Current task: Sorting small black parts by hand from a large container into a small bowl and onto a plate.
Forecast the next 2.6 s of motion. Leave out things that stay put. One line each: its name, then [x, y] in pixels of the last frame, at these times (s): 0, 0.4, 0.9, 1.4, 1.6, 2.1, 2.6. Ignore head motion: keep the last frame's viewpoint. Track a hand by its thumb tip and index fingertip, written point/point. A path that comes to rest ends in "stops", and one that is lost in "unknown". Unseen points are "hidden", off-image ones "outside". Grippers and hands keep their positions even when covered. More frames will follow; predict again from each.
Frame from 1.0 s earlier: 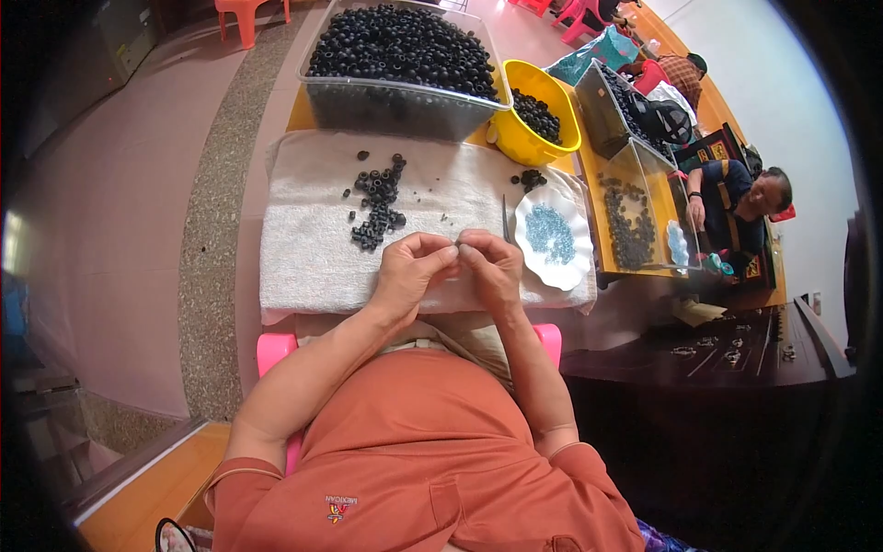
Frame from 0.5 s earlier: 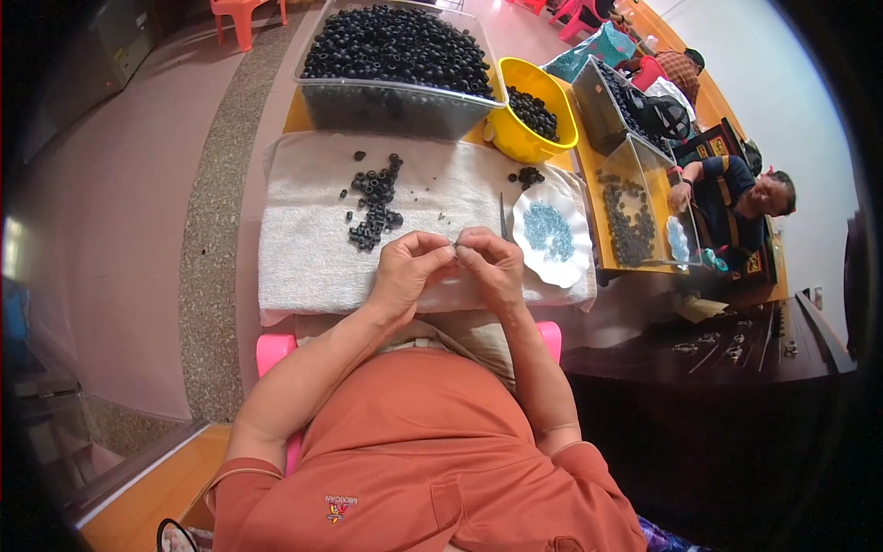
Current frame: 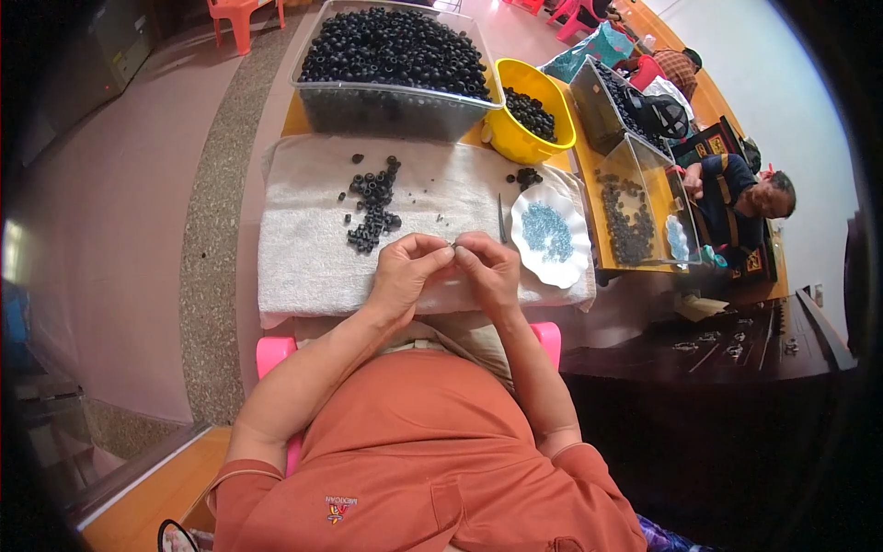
small black ring-shaped part: [454, 247] [452, 246] [449, 247] [455, 240] [499, 194] hidden hidden
right hand: [458, 253]/[456, 246] [452, 262]/[459, 240] [446, 257]/[455, 242] [454, 248]/[466, 231] [498, 201]/[510, 189] [443, 185]/[442, 170] [404, 226]/[401, 213]

